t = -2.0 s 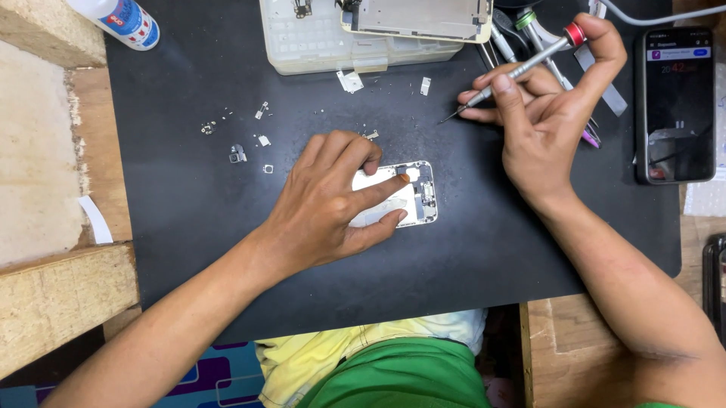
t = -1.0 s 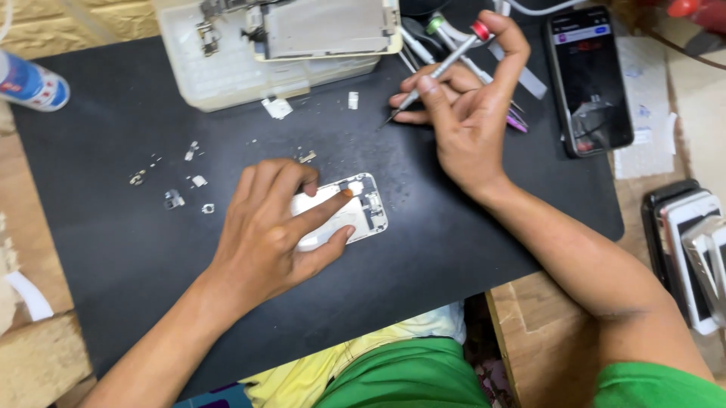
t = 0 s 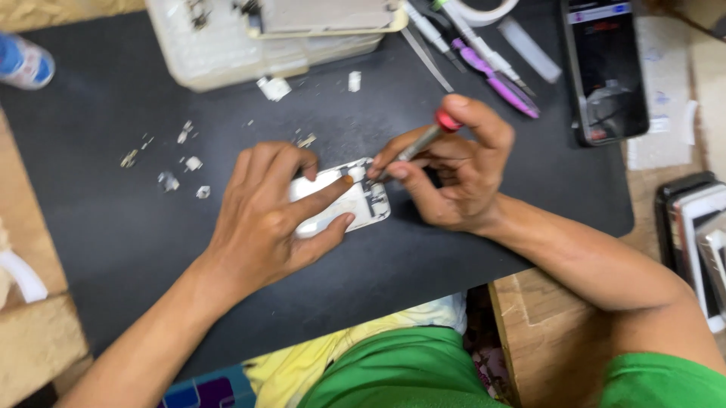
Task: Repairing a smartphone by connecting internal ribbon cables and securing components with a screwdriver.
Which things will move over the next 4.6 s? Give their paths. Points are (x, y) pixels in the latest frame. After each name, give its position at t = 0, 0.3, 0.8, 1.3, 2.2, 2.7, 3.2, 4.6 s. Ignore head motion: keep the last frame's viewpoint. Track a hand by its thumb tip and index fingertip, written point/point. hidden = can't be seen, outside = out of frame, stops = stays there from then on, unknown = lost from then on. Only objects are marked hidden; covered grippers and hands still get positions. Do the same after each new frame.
silver screwdriver with red cap: (413, 148) (413, 154) (402, 162) (396, 165) (388, 172) (386, 190) (385, 193) (383, 185)
right hand: (395, 167)/(448, 103) (397, 169)/(447, 124) (391, 173)/(431, 136) (388, 176)/(424, 137) (377, 188)/(412, 154) (367, 193)/(407, 183) (365, 195)/(408, 191) (375, 189)/(406, 176)

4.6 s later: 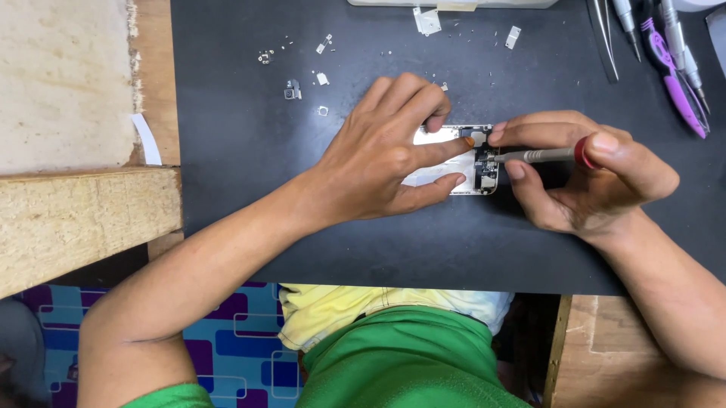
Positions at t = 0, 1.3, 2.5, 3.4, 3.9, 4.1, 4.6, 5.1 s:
silver screwdriver with red cap: (539, 155) (594, 128) (601, 43) (613, 34) (615, 36) (616, 38) (612, 70) (595, 79)
left hand: (466, 171)/(474, 141) (467, 170)/(469, 144) (464, 168)/(456, 145) (458, 167)/(462, 134) (457, 165)/(464, 136) (456, 165)/(463, 136) (452, 174)/(457, 135) (462, 190)/(444, 135)
right hand: (513, 159)/(595, 150) (559, 122)/(693, 109) (587, 38)/(691, 5) (598, 27)/outside (604, 27)/outside (605, 26)/outside (594, 70)/outside (570, 82)/(696, 19)

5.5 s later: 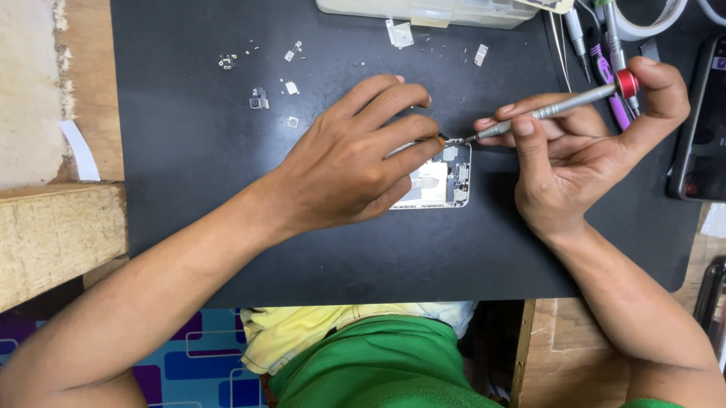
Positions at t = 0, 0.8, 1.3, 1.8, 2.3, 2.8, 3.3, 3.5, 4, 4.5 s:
silver screwdriver with red cap: (542, 112) (527, 111) (528, 110) (524, 127) (497, 149) (490, 130) (500, 121) (493, 126) (488, 134) (483, 138)
left hand: (405, 163)/(434, 144) (402, 128)/(428, 134) (406, 129)/(430, 133) (401, 131)/(431, 133) (399, 139)/(430, 136) stops
right hand: (521, 110)/(626, 76) (509, 101)/(601, 78) (510, 99)/(605, 79) (502, 122)/(599, 103) (474, 151)/(548, 152) (468, 132)/(539, 114) (473, 123)/(551, 101) (478, 130)/(550, 106) (457, 135)/(538, 120) (453, 139)/(523, 131)

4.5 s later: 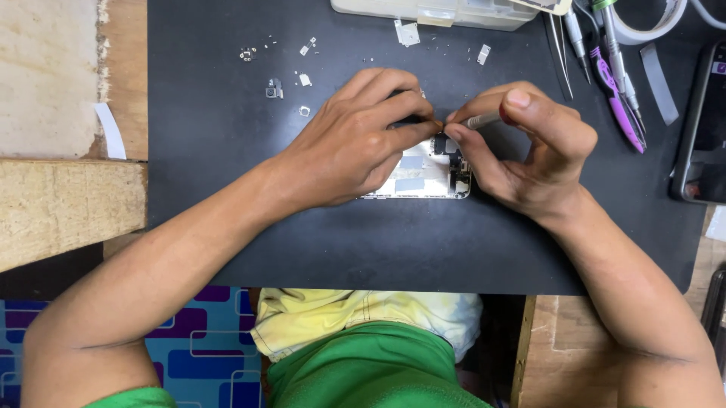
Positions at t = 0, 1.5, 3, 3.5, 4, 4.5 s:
silver screwdriver with red cap: (480, 120) (563, 46) (534, 127) (522, 128) (516, 129) (501, 142)
right hand: (453, 125)/(515, 107) (540, 41)/outside (505, 129)/(598, 107) (495, 134)/(578, 110) (489, 135)/(570, 105) (477, 152)/(547, 136)

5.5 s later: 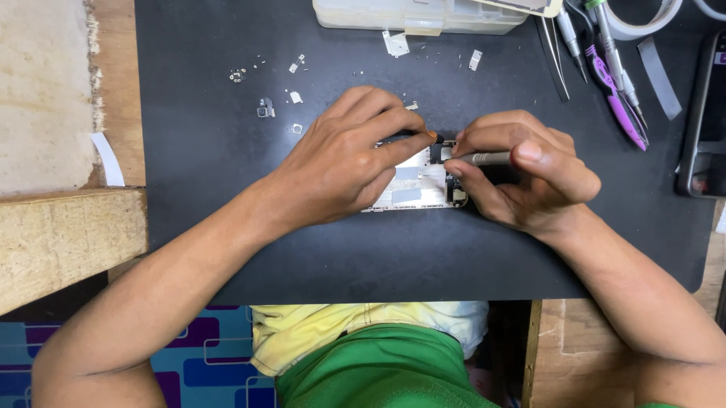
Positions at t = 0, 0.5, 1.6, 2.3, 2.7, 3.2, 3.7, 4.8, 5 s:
silver screwdriver with red cap: (484, 159) (484, 157) (531, 129) (576, 71) (574, 70) (559, 74) (559, 76) (618, 81) (629, 82)
left hand: (391, 148)/(428, 139) (393, 151)/(428, 139) (394, 151)/(432, 140) (423, 177)/(447, 156) (454, 202)/(464, 161) (466, 209)/(475, 154) (458, 261)/(486, 195) unknown
right hand: (451, 161)/(529, 156) (452, 160)/(525, 147) (493, 135)/(490, 128) (568, 62)/(671, 13) (568, 69)/(632, 20) (557, 67)/(639, 10) (555, 67)/(620, 21) unknown

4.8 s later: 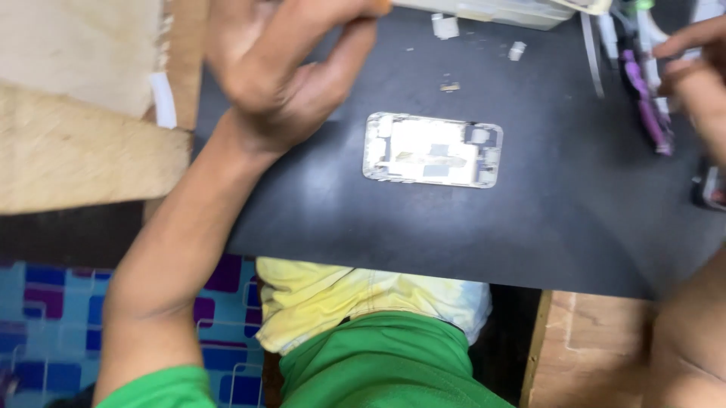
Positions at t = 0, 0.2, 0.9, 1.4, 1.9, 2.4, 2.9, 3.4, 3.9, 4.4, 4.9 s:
silver screwdriver with red cap: (645, 81) (656, 82) (608, 99) (610, 83) stops
opened white smartphone chassis: (432, 151) (432, 151) (432, 151) (432, 151) (432, 151) (432, 151) (432, 151) (432, 151) (430, 151) (431, 172) (433, 175)

